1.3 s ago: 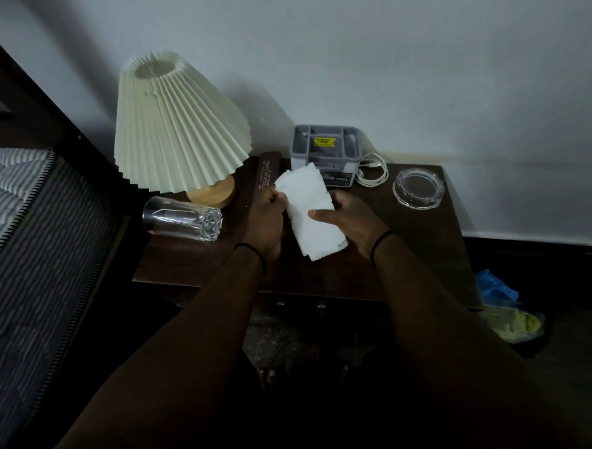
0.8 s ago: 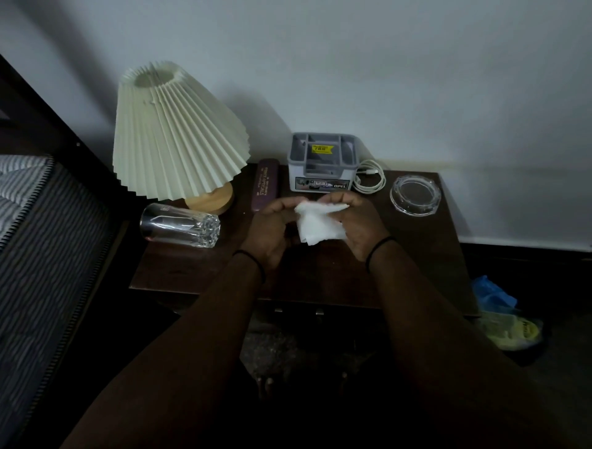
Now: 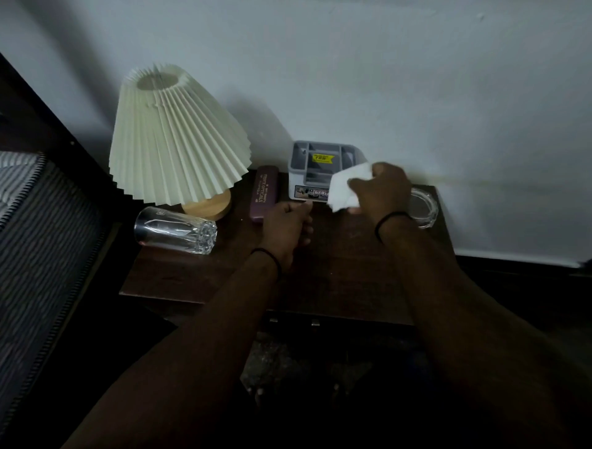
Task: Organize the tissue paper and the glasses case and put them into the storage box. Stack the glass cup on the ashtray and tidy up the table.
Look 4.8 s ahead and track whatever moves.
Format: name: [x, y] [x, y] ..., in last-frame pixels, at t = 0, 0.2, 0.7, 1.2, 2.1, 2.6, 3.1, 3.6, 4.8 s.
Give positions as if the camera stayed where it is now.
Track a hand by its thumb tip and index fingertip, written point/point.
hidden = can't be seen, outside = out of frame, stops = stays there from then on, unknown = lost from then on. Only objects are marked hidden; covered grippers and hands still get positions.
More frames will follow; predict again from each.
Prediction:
white tissue paper: [348, 186] [354, 152] [348, 143] [346, 169] [348, 161] stops
clear glass cup: [176, 231] [176, 231] [176, 231] [176, 231] [176, 231] [177, 232] [178, 229] [280, 248] [442, 222]
left hand: [308, 202]/[310, 211] [308, 203]/[311, 208] [303, 197]/[306, 201] [303, 199]/[307, 203] [219, 239]/[223, 251] [151, 231]/[178, 250] [174, 220]/[182, 234] [284, 241]/[283, 254] [405, 226]/[413, 194]
right hand: [350, 182]/[359, 179] [365, 140]/[371, 140] [355, 148]/[357, 141] [353, 148]/[357, 149] [286, 231]/[287, 236] [198, 245]/[202, 232] [193, 243]/[200, 227] [288, 285]/[303, 261] [418, 229]/[456, 228]

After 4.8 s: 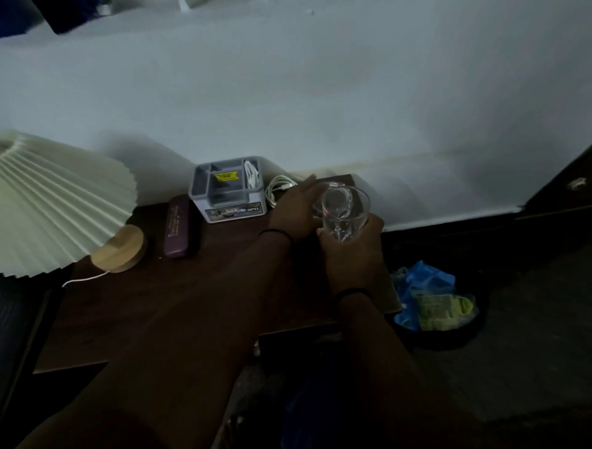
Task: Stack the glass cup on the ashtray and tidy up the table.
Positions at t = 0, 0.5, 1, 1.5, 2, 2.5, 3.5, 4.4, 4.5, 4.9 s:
clear glass cup: [345, 213] [350, 215] [359, 213] [333, 215] [319, 211] [271, 223] [273, 238] [330, 195] [330, 190] [326, 173]
round glass ashtray: [333, 202] [339, 201] [314, 209] [282, 241] [272, 255] [266, 263] [274, 260] [327, 217] [327, 212] [325, 194]
left hand: [323, 222]/[324, 189] [333, 204]/[323, 165] [326, 229]/[311, 183] [297, 261]/[276, 216] [284, 283]/[245, 229] [287, 282]/[255, 245] [258, 281]/[248, 248] [313, 235]/[304, 218] [314, 231]/[303, 213] [306, 225]/[300, 198]
right hand: [318, 227]/[355, 216] [321, 227]/[359, 214] [328, 224]/[363, 222] [306, 234]/[343, 222] [289, 232]/[328, 214] [243, 252]/[276, 223] [264, 283]/[286, 236] [330, 232]/[342, 210] [333, 228]/[344, 207] [334, 210]/[340, 195]

